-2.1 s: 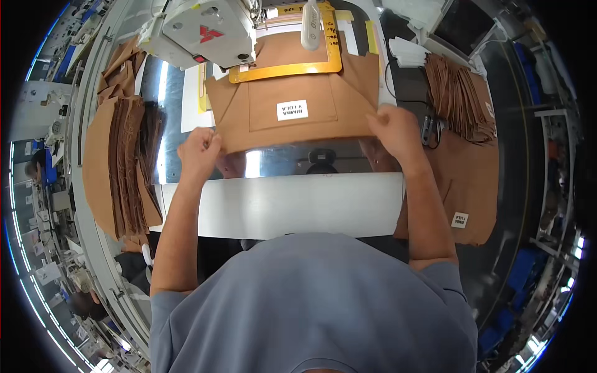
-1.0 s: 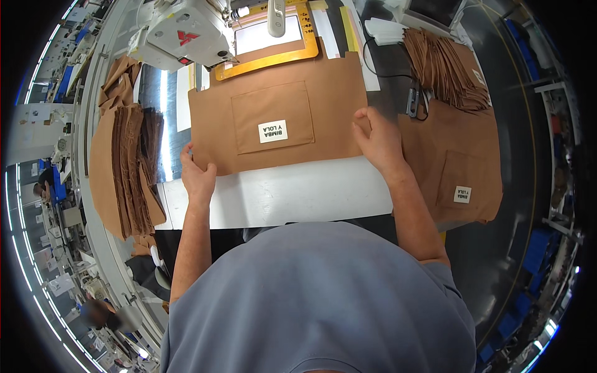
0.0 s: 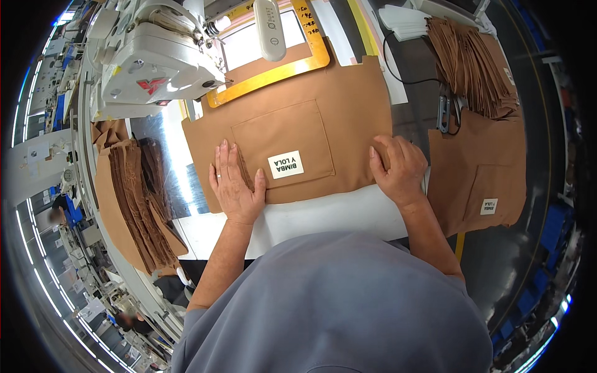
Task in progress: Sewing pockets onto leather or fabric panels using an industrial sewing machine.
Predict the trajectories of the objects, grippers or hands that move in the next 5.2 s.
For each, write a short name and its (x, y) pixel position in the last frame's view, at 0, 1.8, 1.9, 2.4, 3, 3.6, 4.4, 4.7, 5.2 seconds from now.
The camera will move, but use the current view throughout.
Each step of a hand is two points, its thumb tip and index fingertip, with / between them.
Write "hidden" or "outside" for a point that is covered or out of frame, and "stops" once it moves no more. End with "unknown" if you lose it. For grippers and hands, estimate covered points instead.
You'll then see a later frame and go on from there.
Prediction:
brown fabric panel with labelled pocket: (283, 133) (288, 127) (276, 134) (267, 143) (270, 148) (249, 128) (256, 171) stops
dark metal thread snips: (443, 112) (443, 112) (443, 112) (443, 112) (450, 96) (406, 126) (280, 209) (282, 206) (277, 206)
left hand: (257, 173)/(233, 145) (328, 190)/(313, 128) (337, 188)/(322, 126) (300, 161)/(302, 138) (302, 190)/(310, 164) (259, 135)/(265, 130) (256, 193)/(269, 174) (251, 191)/(264, 172) (247, 193)/(260, 174)
right hand: (375, 150)/(378, 140) (364, 151)/(367, 143) (356, 157)/(357, 146) (401, 108)/(411, 95) (448, 98)/(455, 89) (421, 134)/(413, 115) (283, 206)/(288, 191) (288, 204)/(295, 187) (284, 203)/(290, 187)

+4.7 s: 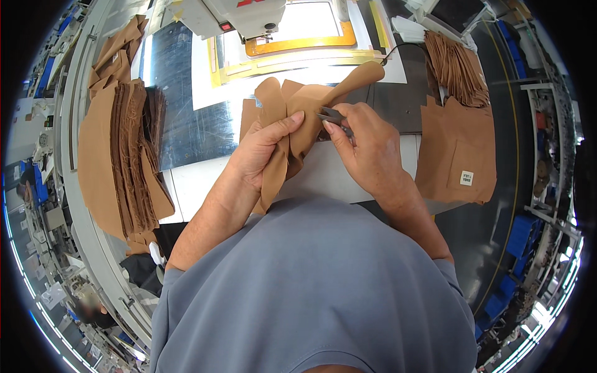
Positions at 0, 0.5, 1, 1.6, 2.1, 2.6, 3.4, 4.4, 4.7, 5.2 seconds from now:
dark metal thread snips: (335, 117) (334, 113) (335, 112) (331, 114) (336, 112) (335, 110) (334, 110) (338, 115) (355, 102) (371, 117)
left hand: (297, 112)/(301, 107) (297, 110)/(301, 104) (302, 112)/(304, 109) (309, 121)/(296, 103) (310, 119)/(296, 100) (311, 121)/(295, 101) (305, 112)/(301, 107) (303, 117)/(302, 106) (301, 109)/(305, 103) (305, 117)/(306, 106)
right hand: (328, 128)/(337, 113) (326, 126)/(336, 109) (326, 127)/(336, 109) (321, 130)/(331, 112) (325, 131)/(336, 111) (325, 128)/(335, 109) (325, 126)/(335, 111) (323, 130)/(333, 121) (340, 118)/(349, 104) (330, 122)/(339, 102)

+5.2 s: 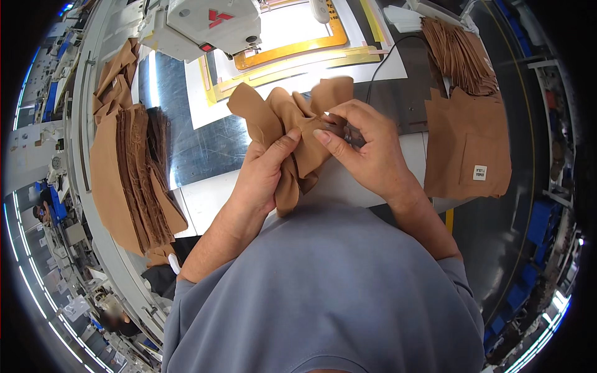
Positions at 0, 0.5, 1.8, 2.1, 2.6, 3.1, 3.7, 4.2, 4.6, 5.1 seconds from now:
brown fabric panel with labelled pocket: (295, 124) (288, 125) (282, 128) (283, 127) (284, 128) (285, 129) (284, 132) (286, 133) (287, 134) (291, 136)
dark metal thread snips: (351, 134) (343, 144) (316, 128) (315, 126) (315, 124) (312, 128) (318, 131) (318, 132) (318, 131) (335, 134)
left hand: (294, 132)/(297, 118) (301, 126)/(291, 107) (304, 132)/(290, 108) (302, 131)/(288, 110) (303, 133)/(296, 115) (304, 133)/(295, 113) (303, 137)/(294, 115) (307, 137)/(294, 112) (309, 140)/(297, 114) (318, 143)/(306, 113)
right hand: (320, 135)/(328, 112) (316, 143)/(323, 125) (324, 141)/(314, 104) (325, 137)/(316, 105) (329, 138)/(317, 105) (325, 143)/(313, 117) (325, 145)/(318, 111) (326, 145)/(320, 112) (327, 145)/(319, 111) (319, 139)/(329, 125)

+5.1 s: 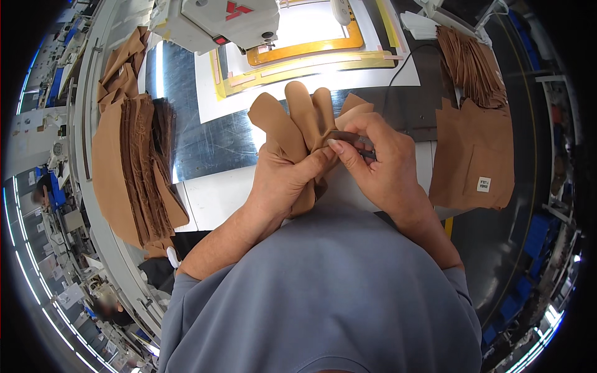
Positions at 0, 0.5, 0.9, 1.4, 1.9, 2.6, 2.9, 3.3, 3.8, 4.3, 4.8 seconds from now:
brown fabric panel with labelled pocket: (305, 138) (320, 144) (315, 142) (314, 138) (312, 136) (312, 137) (312, 139) (313, 146) (323, 150) (285, 141) (228, 120)
dark metal thread snips: (350, 139) (372, 149) (374, 155) (360, 144) (357, 143) (355, 141) (356, 141) (354, 148) (410, 148) (405, 145) (385, 142)
left hand: (333, 147)/(321, 115) (348, 167)/(336, 119) (333, 149)/(321, 109) (324, 145)/(322, 121) (321, 140)/(324, 122) (322, 141)/(324, 124) (322, 143)/(323, 127) (320, 145)/(325, 131) (324, 149)/(324, 132) (281, 126)/(267, 104) (302, 153)/(289, 115)
right hand: (333, 143)/(345, 129) (372, 148)/(377, 146) (342, 157)/(356, 138) (350, 153)/(356, 134) (349, 153)/(356, 132) (351, 153)/(358, 134) (350, 154)/(357, 134) (338, 157)/(351, 142) (385, 142)/(393, 146) (373, 135)/(382, 141) (366, 136)/(370, 137)

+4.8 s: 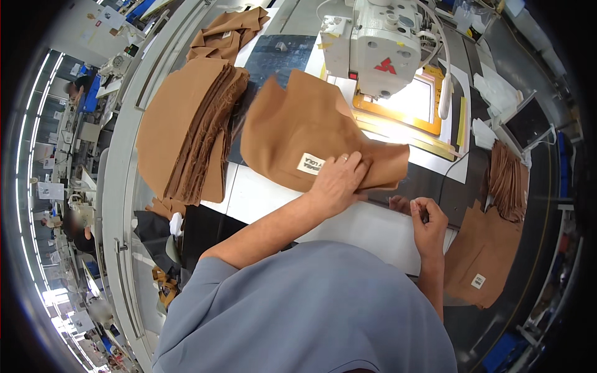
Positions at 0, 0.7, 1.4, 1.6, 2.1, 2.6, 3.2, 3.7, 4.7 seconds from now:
brown fabric panel with labelled pocket: (308, 135) (343, 157) stops
dark metal thread snips: (424, 214) (384, 220) (365, 221) (369, 216) (388, 164) (382, 157) (379, 156) (383, 156) (396, 169)
left hand: (359, 194)/(366, 160) (367, 160)/(367, 155) (361, 159)/(369, 156) (361, 162)/(367, 157) (368, 159)/(364, 154) (369, 161)/(367, 159) (369, 162)/(367, 161) (370, 162)/(367, 160) (368, 179)/(362, 176)
right hand: (414, 204)/(415, 206) (381, 216)/(386, 199) (369, 217)/(363, 198) (366, 213)/(365, 197) (386, 172)/(390, 158) (382, 165)/(387, 156) (386, 163)/(385, 156) (386, 164)/(389, 159) (389, 171)/(396, 164)

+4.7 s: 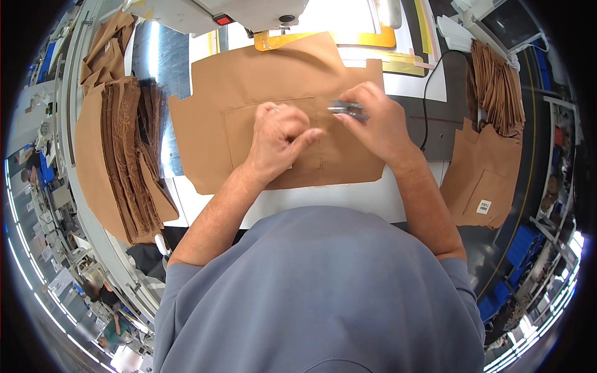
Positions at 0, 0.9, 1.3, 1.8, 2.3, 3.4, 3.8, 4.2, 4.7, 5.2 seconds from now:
dark metal thread snips: (348, 110) (428, 108) (431, 106) (443, 120) stops
left hand: (314, 136)/(306, 135) (322, 168)/(310, 111) (320, 190)/(329, 156) (319, 151)/(317, 123) (330, 165)/(333, 139) unknown
right hand: (339, 115)/(345, 103) (415, 107)/(426, 90) (420, 105)/(434, 90) (334, 116)/(339, 105) (326, 108)/(334, 100) (326, 105)/(335, 97) (323, 103)/(334, 93) (325, 98)/(333, 90) (326, 134)/(320, 112) (332, 142)/(327, 113)

